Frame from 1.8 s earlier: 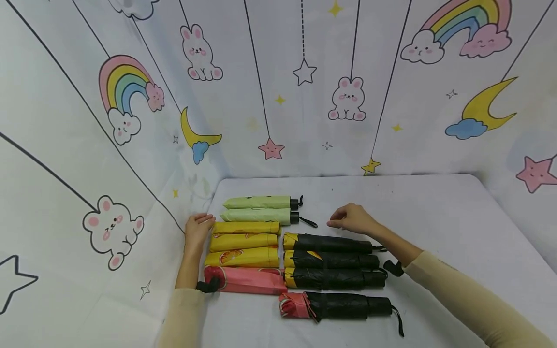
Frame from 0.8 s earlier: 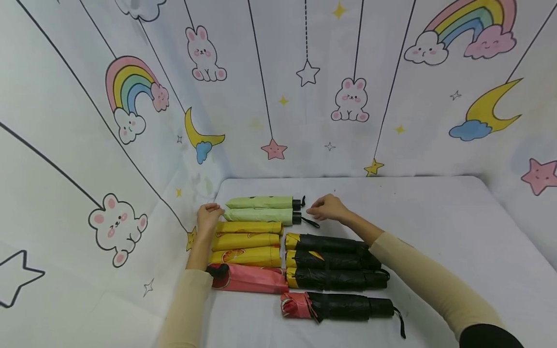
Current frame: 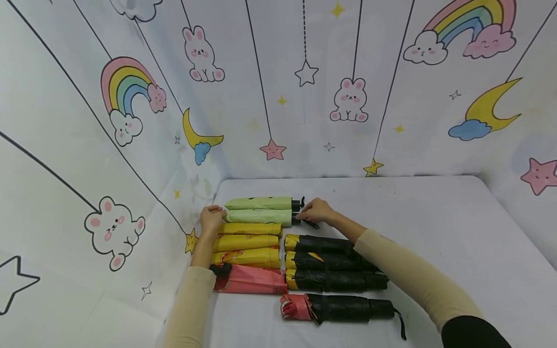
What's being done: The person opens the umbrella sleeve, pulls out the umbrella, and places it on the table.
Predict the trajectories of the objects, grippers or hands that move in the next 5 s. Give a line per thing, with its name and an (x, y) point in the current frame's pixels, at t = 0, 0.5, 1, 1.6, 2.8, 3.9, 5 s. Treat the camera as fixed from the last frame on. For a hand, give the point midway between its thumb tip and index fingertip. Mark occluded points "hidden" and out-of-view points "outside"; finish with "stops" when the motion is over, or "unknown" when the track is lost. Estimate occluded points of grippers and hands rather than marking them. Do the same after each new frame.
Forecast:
right hand: (301, 217) (299, 222) (295, 223) (290, 214) (292, 211) (299, 209) (305, 210)

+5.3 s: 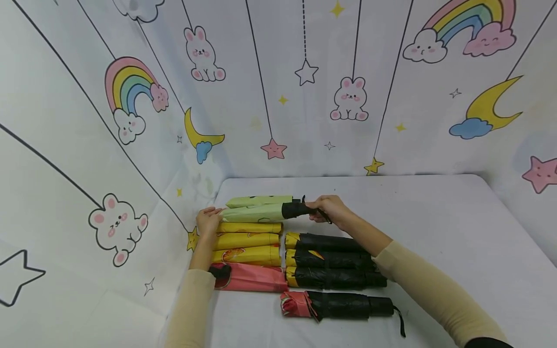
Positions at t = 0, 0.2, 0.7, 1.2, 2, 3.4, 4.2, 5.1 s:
black and pink folded umbrella: (296, 209) (296, 209) (301, 209) (303, 208) (305, 210) (313, 210) (320, 211) (329, 221)
right hand: (309, 206) (311, 206) (318, 205) (323, 205) (329, 207) (345, 207) (359, 209) (372, 218)

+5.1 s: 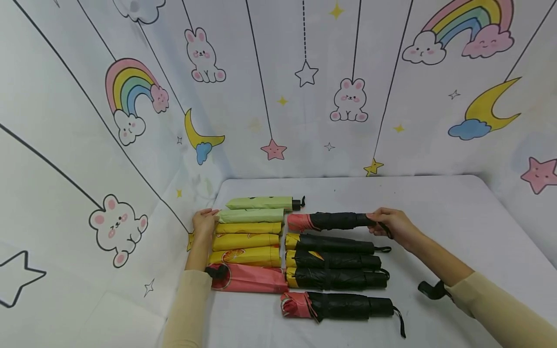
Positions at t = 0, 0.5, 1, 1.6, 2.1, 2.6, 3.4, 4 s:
left hand: (215, 214) (214, 213) (216, 209) (214, 206) (213, 201) (220, 197) (223, 200) (225, 201)
right hand: (372, 219) (367, 224) (367, 229) (349, 210) (330, 204) (320, 199) (301, 203) (298, 203)

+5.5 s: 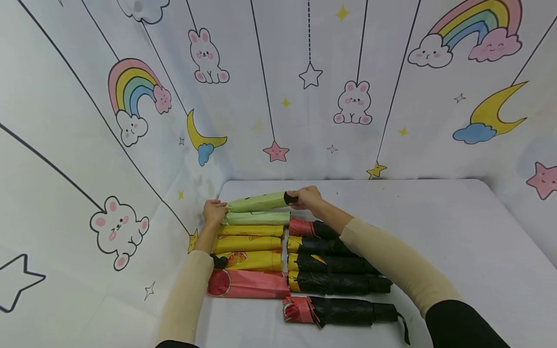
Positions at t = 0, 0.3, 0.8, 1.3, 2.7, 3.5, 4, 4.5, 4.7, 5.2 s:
black and yellow folded umbrella: (291, 198) (291, 197) (292, 197) (294, 196) (297, 196) (302, 196) (308, 196) (315, 196) (318, 197) (325, 198)
right hand: (290, 193) (291, 192) (296, 191) (301, 190) (311, 190) (322, 190) (332, 191) (344, 192) (349, 192) (360, 195)

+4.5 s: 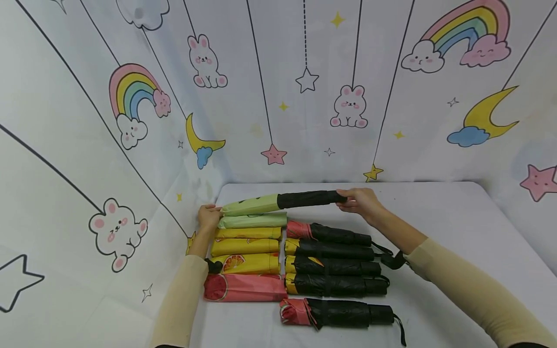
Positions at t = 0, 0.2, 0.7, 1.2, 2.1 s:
black and yellow folded umbrella: (312, 198) (314, 198) (321, 200) (324, 205) (326, 215)
right hand: (340, 194) (346, 194) (356, 196) (361, 201) (363, 213)

